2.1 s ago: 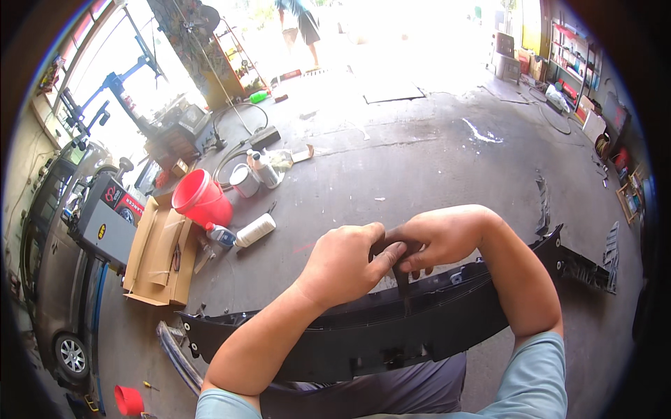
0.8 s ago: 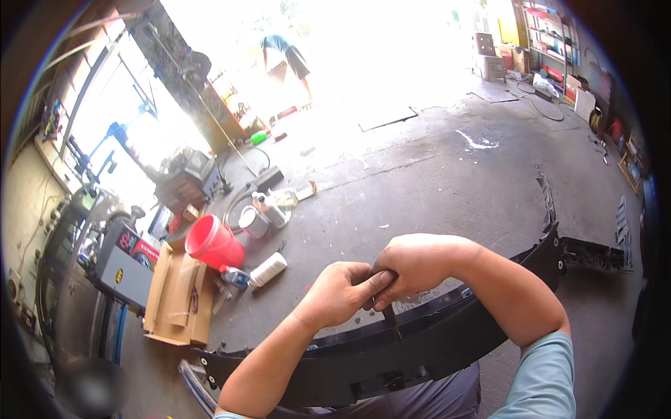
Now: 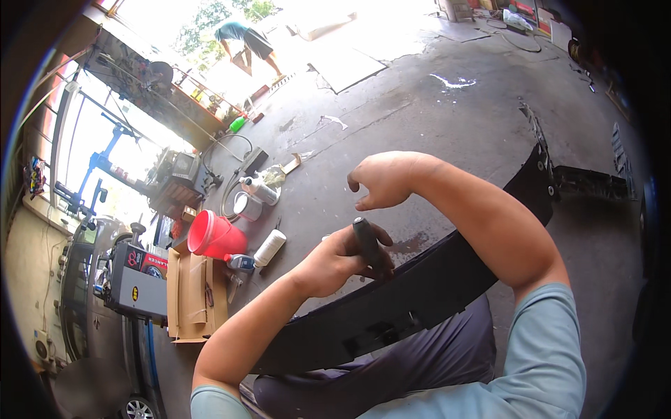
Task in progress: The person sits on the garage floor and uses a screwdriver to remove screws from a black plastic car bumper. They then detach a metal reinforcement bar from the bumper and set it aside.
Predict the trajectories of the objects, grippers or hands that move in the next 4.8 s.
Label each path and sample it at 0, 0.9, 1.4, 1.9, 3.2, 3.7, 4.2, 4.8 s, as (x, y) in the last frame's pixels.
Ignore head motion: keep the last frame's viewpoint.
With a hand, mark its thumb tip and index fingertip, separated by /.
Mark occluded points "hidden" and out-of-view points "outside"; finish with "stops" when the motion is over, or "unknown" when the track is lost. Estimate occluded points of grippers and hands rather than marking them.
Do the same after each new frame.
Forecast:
dark-handled screwdriver: (369, 246) (361, 253) (364, 248) (361, 261) (372, 269) (368, 271) (374, 268) (368, 238)
left hand: (375, 258)/(384, 244) (346, 202)/(361, 223) (348, 197)/(359, 222) (338, 190)/(354, 226) (344, 190)/(348, 234) (336, 198)/(351, 232) (354, 190)/(359, 232) (382, 244)/(381, 249)
right hand: (362, 208)/(358, 188) (363, 215)/(359, 197) (368, 214)/(358, 197) (364, 216)/(360, 203) (370, 219)/(361, 210) (362, 218)/(359, 205) (370, 216)/(365, 208) (346, 214)/(350, 203)

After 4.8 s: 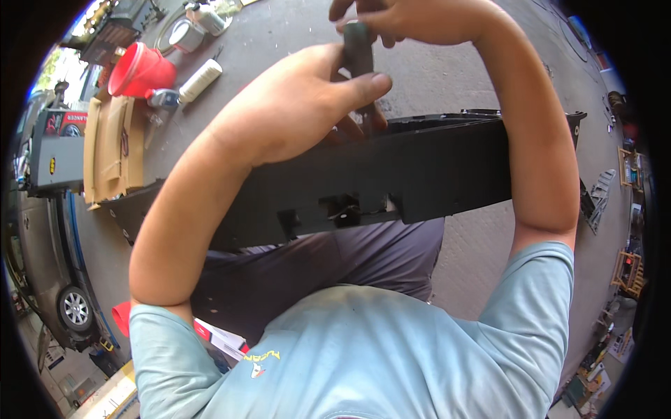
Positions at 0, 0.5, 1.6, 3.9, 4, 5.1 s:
black plastic bumper support frame: (351, 178) (351, 178) (347, 173) (348, 171) (349, 172) (320, 209)
dark-handled screwdriver: (360, 65) (368, 74) (358, 72) (364, 83) (364, 85) (400, 133)
left hand: (392, 77)/(373, 87) (359, 129)/(337, 88) (302, 214)/(289, 135) (346, 213)/(337, 203) (343, 214)/(327, 198) (310, 247)/(254, 219)
right hand: (340, 21)/(344, 17) (349, 48)/(354, 51) (333, 21)/(351, 40) (337, 50)/(356, 56) (336, 49)/(355, 57) (441, 104)/(392, 89)

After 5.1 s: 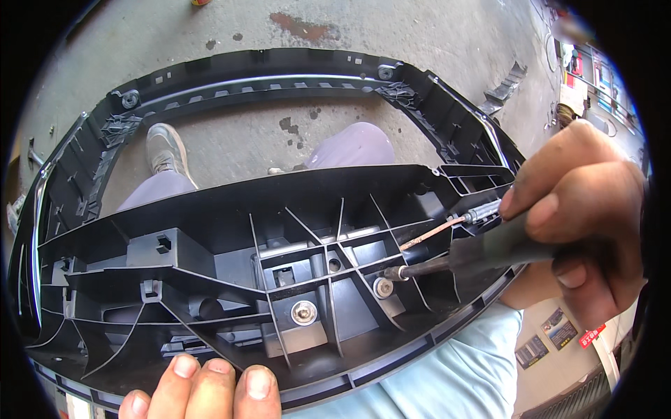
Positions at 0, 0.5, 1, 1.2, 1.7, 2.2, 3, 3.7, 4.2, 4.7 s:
black plastic bumper support frame: (288, 262) (286, 265) (284, 267) (280, 258) (297, 194) (323, 122) outside (319, 110) (295, 124) (318, 115)
dark-handled screwdriver: (493, 249) (487, 263) (480, 288) (493, 272) (634, 201) (604, 226) (513, 187) (425, 199) (382, 188) (338, 200)
left hand: (315, 363)/(231, 374) (310, 359)/(238, 371) (309, 350)/(246, 369) (299, 349)/(240, 352) (298, 325)/(230, 323) (275, 258)/(108, 227) unknown
right hand: (557, 265)/(546, 219) (552, 269)/(547, 234) (525, 292)/(524, 226) (513, 309)/(516, 229) unknown

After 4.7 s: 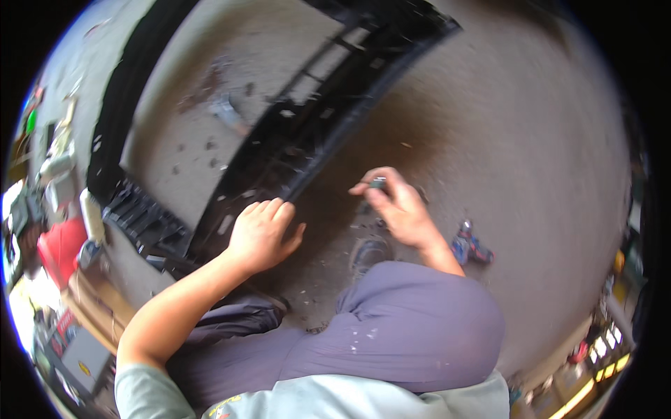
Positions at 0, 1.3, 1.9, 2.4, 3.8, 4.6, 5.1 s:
black plastic bumper support frame: (299, 126) (283, 156) (283, 156) (283, 156) (296, 165) stops
dark-handled screwdriver: (377, 189) (344, 228) (342, 215) (355, 241) (327, 170) stops
left hand: (301, 229)/(290, 214) (345, 234)/(322, 241) (343, 222)/(321, 226) (331, 232)/(335, 233) (228, 226)/(223, 188) stops
right hand: (369, 192)/(367, 183) (377, 211)/(365, 226) (376, 207)/(360, 217) (362, 255)/(337, 226) (359, 194)/(325, 178) (349, 193)/(319, 172) (336, 189)/(315, 156)

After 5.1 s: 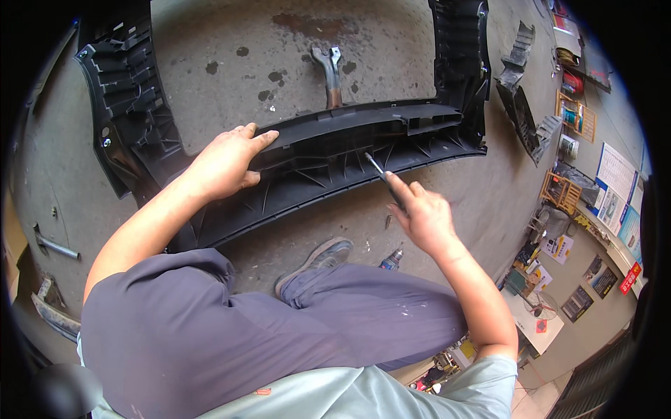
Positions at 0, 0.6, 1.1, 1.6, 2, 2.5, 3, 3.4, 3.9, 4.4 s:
black plastic bumper support frame: (330, 152) (327, 152) (328, 151) (327, 151) (328, 151) (330, 151) (330, 150) (330, 151) (339, 151) (346, 145)
dark-handled screwdriver: (390, 185) (401, 194) (371, 203) (362, 196) (357, 189) (364, 193) (359, 190) (357, 190) (361, 191) (424, 235)
left hand: (246, 173)/(270, 129) (248, 173)/(271, 129) (248, 173)/(270, 129) (248, 171)/(270, 129) (248, 172)/(271, 129) (251, 174)/(274, 131) (251, 173)/(274, 130) (250, 173)/(273, 130) (250, 177)/(271, 131) (281, 199)/(292, 182)
right hand: (392, 201)/(394, 171) (395, 205)/(398, 179) (374, 221)/(371, 194) (366, 213)/(362, 189) (371, 215)/(359, 189) (362, 199)/(358, 181) (357, 214)/(350, 183) (359, 218)/(352, 187) (365, 220)/(359, 199) (424, 249)/(417, 232)

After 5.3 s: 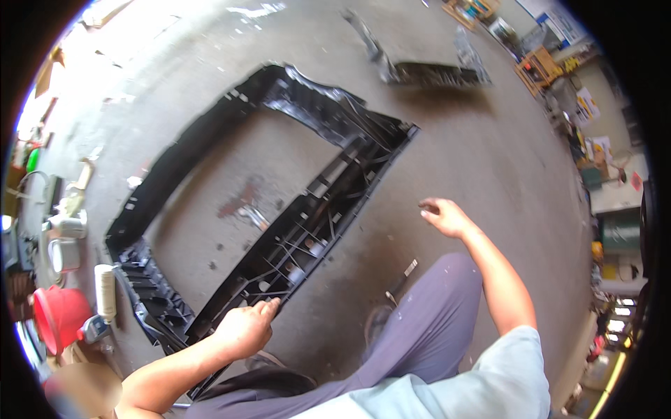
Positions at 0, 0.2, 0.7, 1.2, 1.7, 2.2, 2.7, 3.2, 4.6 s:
black plastic bumper support frame: (299, 236) (279, 225) (224, 241) (172, 207) (180, 198) (178, 181) (215, 161) stops
rusty metal reinforcement bar: (144, 416) (144, 416) (144, 416) (144, 416) (144, 416) (144, 416) (144, 416) outside outside
left hand: (266, 324)/(275, 299) (252, 315)/(256, 292) (104, 383)/(109, 399) (66, 309)/(75, 317) (72, 372)/(53, 377) (87, 353)/(84, 336) (192, 367)/(181, 363) outside outside/(178, 406)
right hand: (423, 213)/(422, 205) (415, 180)/(409, 177) (365, 129)/(340, 133) (232, 262)/(205, 242) (205, 244)/(206, 254) (205, 183)/(203, 212) (245, 140)/(252, 164) (262, 144)/(270, 150) (203, 289)/(206, 289)

